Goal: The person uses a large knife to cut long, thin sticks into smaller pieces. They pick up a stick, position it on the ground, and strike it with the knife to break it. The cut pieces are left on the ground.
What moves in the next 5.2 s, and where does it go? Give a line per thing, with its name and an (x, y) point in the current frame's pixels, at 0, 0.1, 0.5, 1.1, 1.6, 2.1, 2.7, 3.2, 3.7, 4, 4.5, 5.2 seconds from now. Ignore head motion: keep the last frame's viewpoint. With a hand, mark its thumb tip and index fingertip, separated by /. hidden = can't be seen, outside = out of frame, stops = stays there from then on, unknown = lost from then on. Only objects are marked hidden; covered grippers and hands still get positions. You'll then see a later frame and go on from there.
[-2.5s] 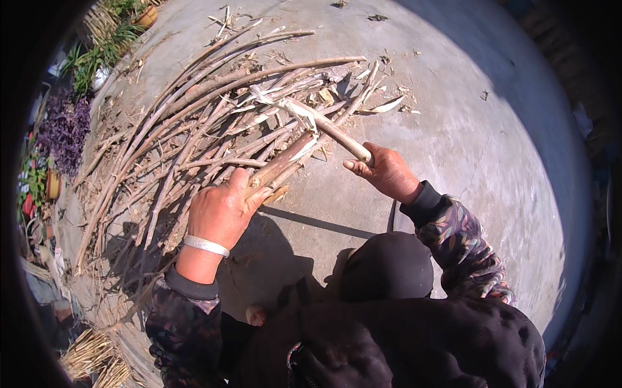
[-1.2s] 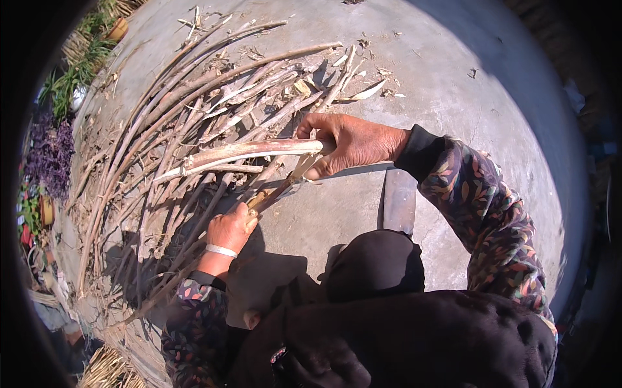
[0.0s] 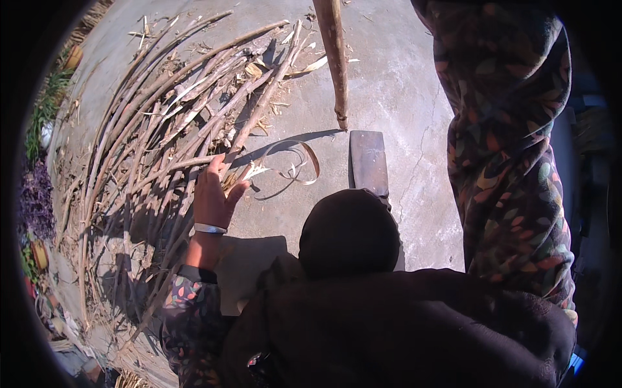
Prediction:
large cleaver with wooden handle: (368, 165) (368, 165) (368, 165) (362, 170) (381, 153) (377, 143) (382, 133) (354, 132) (360, 140) (363, 143) (358, 136) (362, 136)
long curved brown stick: (272, 31) (275, 20) (227, 65) (253, 93) (252, 175) (277, 191) (300, 199) (297, 197) (311, 203) (315, 202) stops
left hand: (246, 184)/(218, 157) (245, 164)/(207, 132) (256, 64)/(256, 58) (231, 60)/(221, 72) (200, 185)/(211, 188) (277, 217)/(266, 205) (298, 206)/(287, 206) (290, 211)/(282, 202) (305, 217)/(300, 201) (308, 216)/(309, 199) (301, 210)/(309, 196) (306, 211)/(309, 193)

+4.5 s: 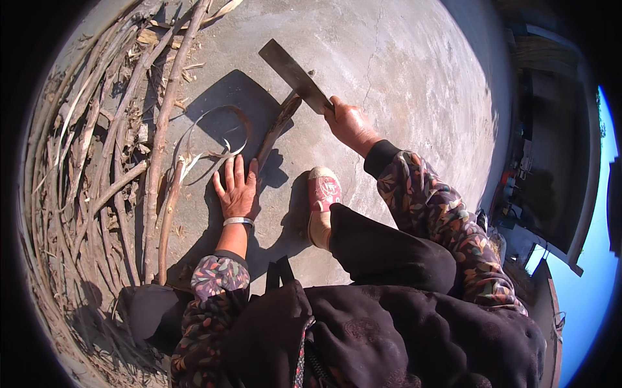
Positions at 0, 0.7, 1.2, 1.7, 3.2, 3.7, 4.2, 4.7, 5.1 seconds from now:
large cleaver with wooden handle: (297, 79) (300, 77) (296, 80) (296, 92) (313, 87) (307, 79) (301, 98) (368, 40) (314, 64)
long curved brown stick: (259, 163) (260, 161) (245, 168) (249, 175) (266, 162) stops
left hand: (248, 180)/(253, 161) (255, 178)/(253, 160) (243, 186)/(242, 163) (249, 191)/(245, 168) (265, 178)/(251, 159) stops
right hand: (326, 112)/(332, 111) (328, 108)/(334, 106) (327, 114)/(333, 113) (330, 120)/(336, 119) (342, 117)/(348, 117) (353, 108)/(354, 103) (336, 122)/(341, 118) (363, 98)/(363, 96) (350, 100)/(354, 100)

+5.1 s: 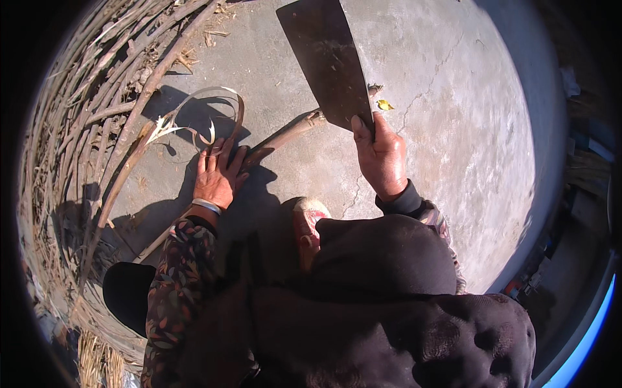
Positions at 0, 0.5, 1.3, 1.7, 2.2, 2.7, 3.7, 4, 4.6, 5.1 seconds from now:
large cleaver with wooden handle: (328, 65) (318, 75) (361, 51) (324, 95) (324, 96) (478, 59) (352, 62) (332, 100) (325, 99) (316, 108)
right hand: (356, 123)/(364, 126) (346, 129)/(354, 124) (355, 121)/(361, 116) (340, 140)/(350, 140) (342, 144)/(351, 142) (449, 111)/(442, 104) (365, 123)/(369, 124) (341, 132)/(350, 135) (337, 139)/(347, 141) (330, 165)/(335, 145)

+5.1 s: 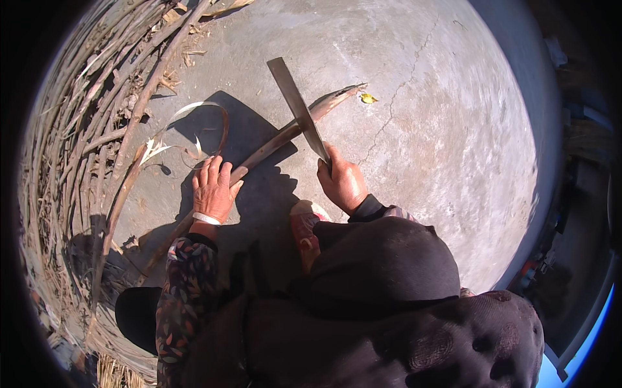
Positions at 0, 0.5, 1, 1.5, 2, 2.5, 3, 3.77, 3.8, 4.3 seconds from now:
large cleaver with wooden handle: (299, 112) (297, 101) (289, 115) (284, 99) (310, 48) (381, 26) (387, 25) (303, 92) (300, 92) (306, 94)
long curved brown stick: (246, 167) (253, 165) (256, 164) (257, 164) (258, 163) (257, 163) (258, 163) (261, 165) stops
left hand: (238, 183)/(227, 165) (245, 184)/(239, 161) (249, 182)/(244, 157) stops
right hand: (321, 165)/(323, 145) (329, 150)/(325, 133) (335, 159)/(328, 139) (330, 153)/(323, 130) (332, 133)/(335, 124) (359, 101)/(366, 102) (375, 92)/(382, 100) (333, 127)/(343, 127) stops

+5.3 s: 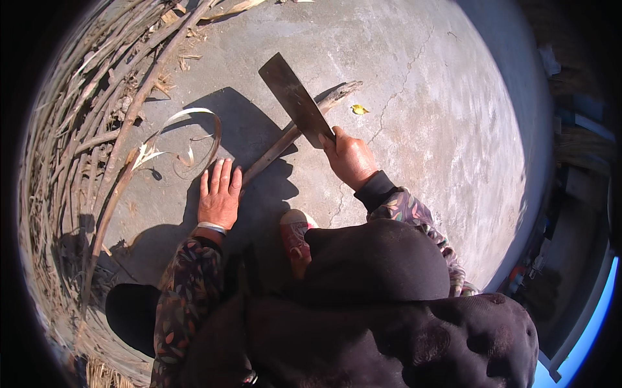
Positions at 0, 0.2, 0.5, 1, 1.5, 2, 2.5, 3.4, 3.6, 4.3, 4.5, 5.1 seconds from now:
large cleaver with wooden handle: (296, 101) (303, 61) (293, 98) (293, 105) (295, 110) (280, 120) (284, 114) (287, 105) (283, 103) (284, 100) (289, 104) (346, 51)
right hand: (322, 135)/(333, 139) (335, 108)/(347, 114) (324, 129)/(334, 131) (327, 133)/(337, 133) (320, 157)/(323, 138) (321, 160)/(316, 145) (319, 155)/(319, 143) (318, 150)/(319, 137) (317, 144)/(319, 135) (315, 139)/(324, 140) (319, 148)/(325, 145) (343, 117)/(352, 121)

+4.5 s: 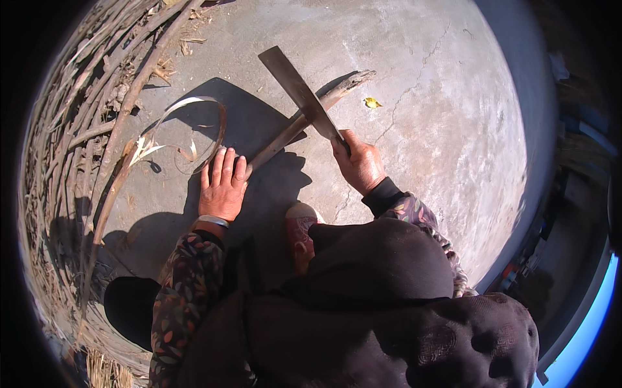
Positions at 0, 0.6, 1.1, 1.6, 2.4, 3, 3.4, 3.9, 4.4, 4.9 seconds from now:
large cleaver with wooden handle: (300, 94) (371, 44) (297, 87) (368, 43) (296, 81) (295, 49) (294, 90) (309, 80) (298, 90) (298, 89)
left hand: (242, 180)/(241, 157) (243, 181)/(242, 158) (238, 182)/(238, 159) (243, 183)/(240, 159) (240, 178)/(239, 154) (240, 180)/(239, 155) (234, 177)/(236, 155) (235, 180)/(228, 164) stops
right hand: (331, 142)/(336, 138) (362, 115)/(370, 120) (333, 135)/(341, 134) (358, 121)/(369, 114) (333, 128)/(344, 129) (342, 117)/(353, 117) (327, 134)/(336, 135) (336, 122)/(343, 122) (330, 133)/(339, 134) (331, 130)/(340, 131)

